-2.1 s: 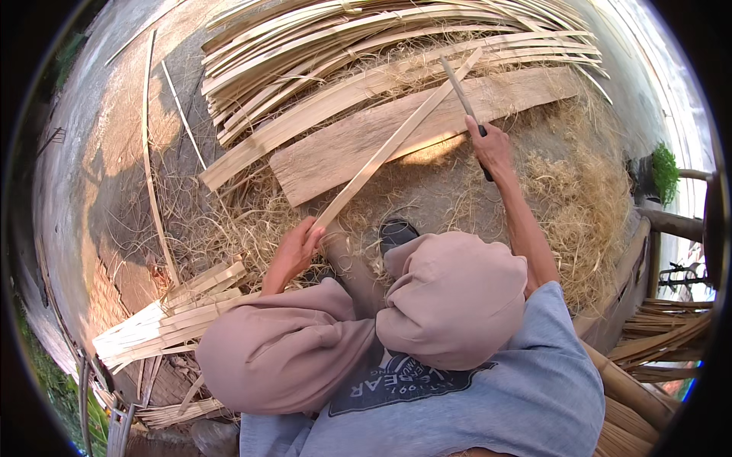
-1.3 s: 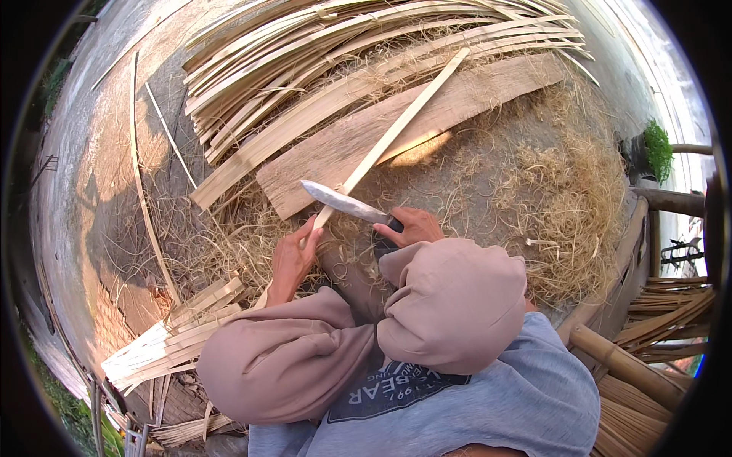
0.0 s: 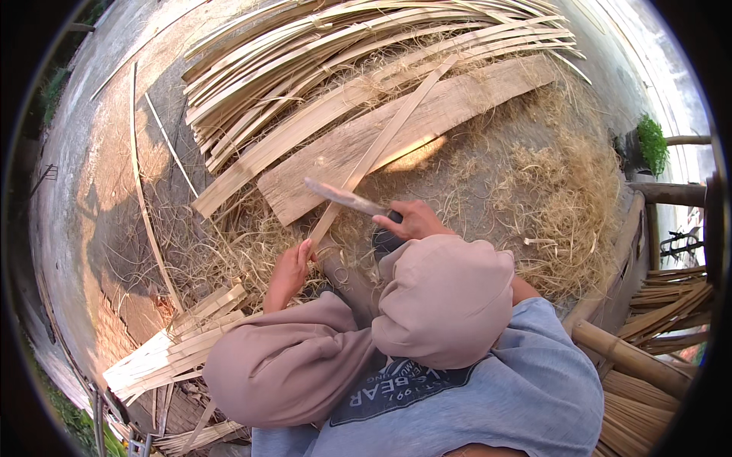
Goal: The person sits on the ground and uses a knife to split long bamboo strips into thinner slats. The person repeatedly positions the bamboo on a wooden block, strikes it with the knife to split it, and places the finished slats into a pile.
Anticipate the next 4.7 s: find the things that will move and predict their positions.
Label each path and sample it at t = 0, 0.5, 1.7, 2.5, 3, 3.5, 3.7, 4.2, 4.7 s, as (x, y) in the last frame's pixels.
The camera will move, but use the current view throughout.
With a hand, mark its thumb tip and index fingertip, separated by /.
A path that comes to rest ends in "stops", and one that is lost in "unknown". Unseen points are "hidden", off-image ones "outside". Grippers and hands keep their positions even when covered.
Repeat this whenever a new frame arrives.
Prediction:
knife with black handle: (364, 206) (387, 172) (459, 123) stops
long flat bamboo strip: (364, 167) (351, 182) (206, 318) (205, 352) (202, 348) (202, 348) (202, 348) hidden hidden
long flat bamboo strip: hidden hidden hidden hidden hidden hidden hidden (339, 105) (364, 93)
left hand: (306, 242)/(311, 262) (289, 264)/(292, 288) (192, 329)/(197, 352) (280, 310)/(293, 301) (211, 345)/(213, 341) (201, 356)/(203, 353) (195, 358)/(198, 366) (232, 178)/(227, 176) (237, 182)/(227, 170)
right hand: (376, 220)/(400, 221) (398, 187)/(421, 194) (368, 134)/(362, 103) (307, 286)/(306, 279) (313, 248)/(317, 249) (324, 245)/(329, 244) (320, 244)/(328, 241) (467, 149)/(486, 137) (463, 163)/(477, 160)

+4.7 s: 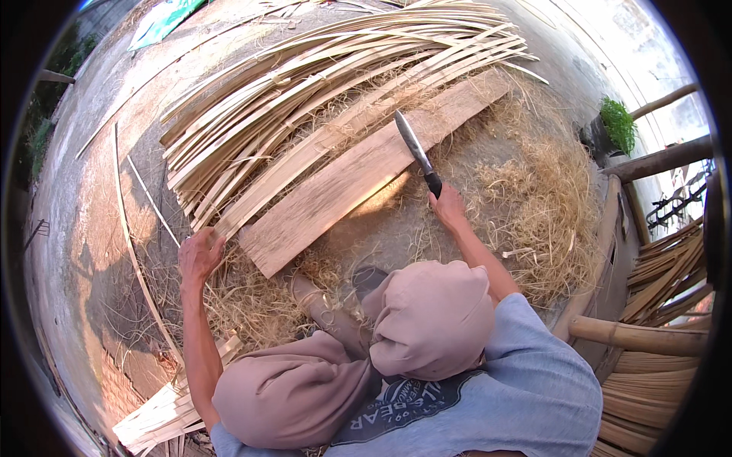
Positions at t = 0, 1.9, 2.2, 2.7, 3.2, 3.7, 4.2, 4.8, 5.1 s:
knife with black handle: (422, 160) (462, 175) (424, 163) (395, 183) (368, 209) (428, 154) (396, 176) (466, 125) (411, 180)
long flat bamboo strip: (326, 144) (380, 143) (368, 177) (366, 188) (352, 206) (358, 205) (355, 205) (362, 208) (337, 204)
left hand: (222, 241)/(211, 230) (298, 265)/(283, 276) (307, 272)/(292, 283) (296, 288)/(295, 312) (269, 338)/(272, 355) (235, 382)/(241, 395) (215, 400)/(221, 410) (207, 404)/(210, 412) (217, 371)/(217, 378)
right hand: (430, 193)/(443, 187) (461, 175)/(459, 182) (427, 176)/(440, 183) (392, 202)/(409, 215) (396, 196)/(414, 207) (422, 163)/(435, 179) (415, 170)/(432, 182) (457, 126)/(465, 147) (419, 177)/(418, 196)

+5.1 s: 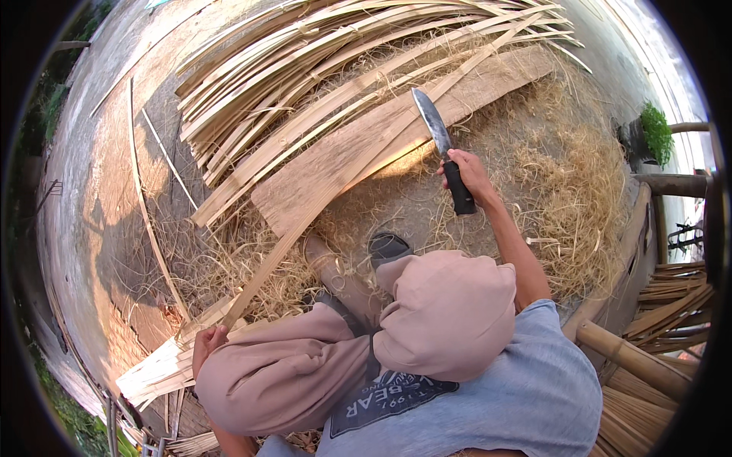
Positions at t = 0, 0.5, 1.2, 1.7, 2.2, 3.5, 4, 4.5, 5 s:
knife with black handle: (443, 146) (405, 179) (401, 172) (429, 146) (437, 147) (437, 156) (427, 164) (430, 167) (396, 184)
long flat bamboo strip: (360, 163) (359, 169) (361, 171) (357, 171) (356, 172) (350, 172) (348, 174) stops
left hand: (220, 330)/(220, 336) (220, 335)/(217, 340) (217, 329)/(214, 335) (217, 315)/(217, 332) (221, 307)/(219, 325) (225, 309)/(222, 326) stops
right hand: (451, 144)/(448, 164) (415, 178)/(420, 196) (402, 178)/(406, 198) (411, 163)/(410, 184) (418, 161)/(416, 181) (437, 159)/(435, 180) (416, 178)/(417, 200) (410, 185)/(411, 206) (385, 207)/(392, 226)

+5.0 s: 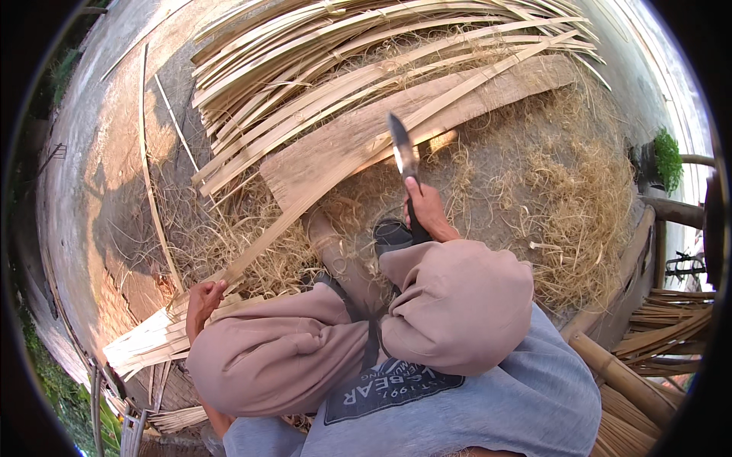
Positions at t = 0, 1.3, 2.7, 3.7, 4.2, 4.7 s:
knife with black handle: (408, 171) (426, 164) (413, 147) (430, 146) (492, 124) (526, 118)
long flat bamboo strip: (357, 159) (359, 160) (399, 142) (404, 148) (402, 141) (402, 138)
left hand: (222, 283)/(218, 302) (224, 289)/(222, 307) (308, 231)/(298, 254) (322, 239)/(310, 226) (317, 235)/(312, 223) (309, 223)/(308, 230)
right hand: (395, 193)/(399, 214) (414, 179)/(419, 200) (438, 164)/(450, 162) (434, 179)/(446, 176) (477, 142)/(486, 147) (501, 130)/(508, 139)

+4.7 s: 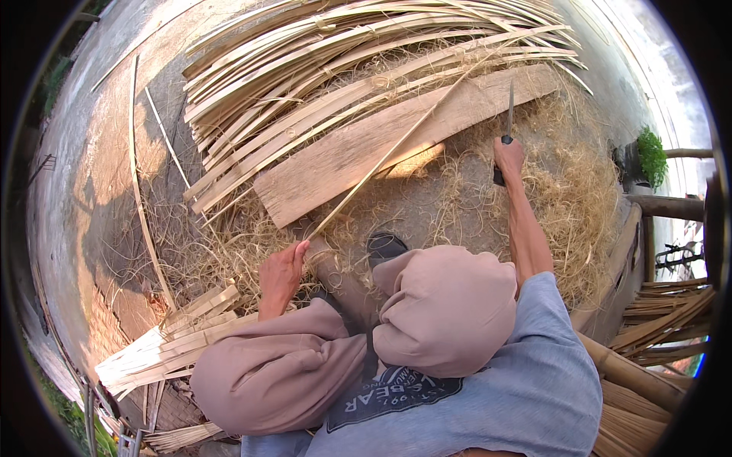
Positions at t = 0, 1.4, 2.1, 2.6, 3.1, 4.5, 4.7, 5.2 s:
knife with black handle: (508, 129) (448, 157) (422, 160) (486, 141) (411, 172) (437, 148) (401, 166) (357, 227)
long flat bamboo strip: (390, 154) (410, 143) (405, 143) (402, 149) (400, 150) (396, 155) stops
left hand: (303, 240)/(301, 248) (319, 225)/(306, 254) (324, 219)/(313, 247) (302, 247)/(292, 270) (310, 246)/(301, 231) (302, 265)/(289, 274) (301, 265)/(288, 275) (315, 247)/(304, 259)
right hand: (484, 142)/(491, 150) (433, 177)/(444, 182) (424, 192)/(434, 186) (455, 162)/(465, 167) (408, 199)/(428, 204) (438, 165)/(454, 180) (422, 177)/(441, 186) (383, 222)/(403, 221)

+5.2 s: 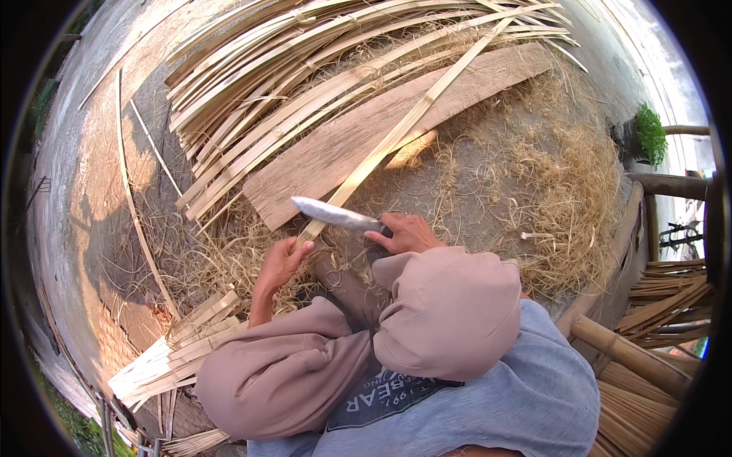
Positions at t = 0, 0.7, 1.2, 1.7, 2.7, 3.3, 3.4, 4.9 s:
knife with black handle: (355, 221) (483, 121) (489, 108) (507, 106) (420, 120) (439, 133) (439, 137) (345, 207)
long flat bamboo strip: (387, 145) (391, 140) (393, 134) (400, 134) (355, 131) (382, 139) (384, 140) (392, 127)
left hand: (312, 244)/(302, 257) (316, 234)/(309, 220) (316, 232)/(313, 223) (316, 233)/(310, 220) (191, 331)/(189, 344) (298, 212)/(279, 228) (295, 213)/(276, 223) (460, 140)/(424, 93)
right hand: (381, 214)/(402, 211) (466, 130)/(474, 153) (471, 112)/(478, 139) (491, 109)/(499, 137) (408, 128)/(418, 144) (435, 143)/(448, 161) (434, 148)/(448, 163) (366, 249)/(367, 231)

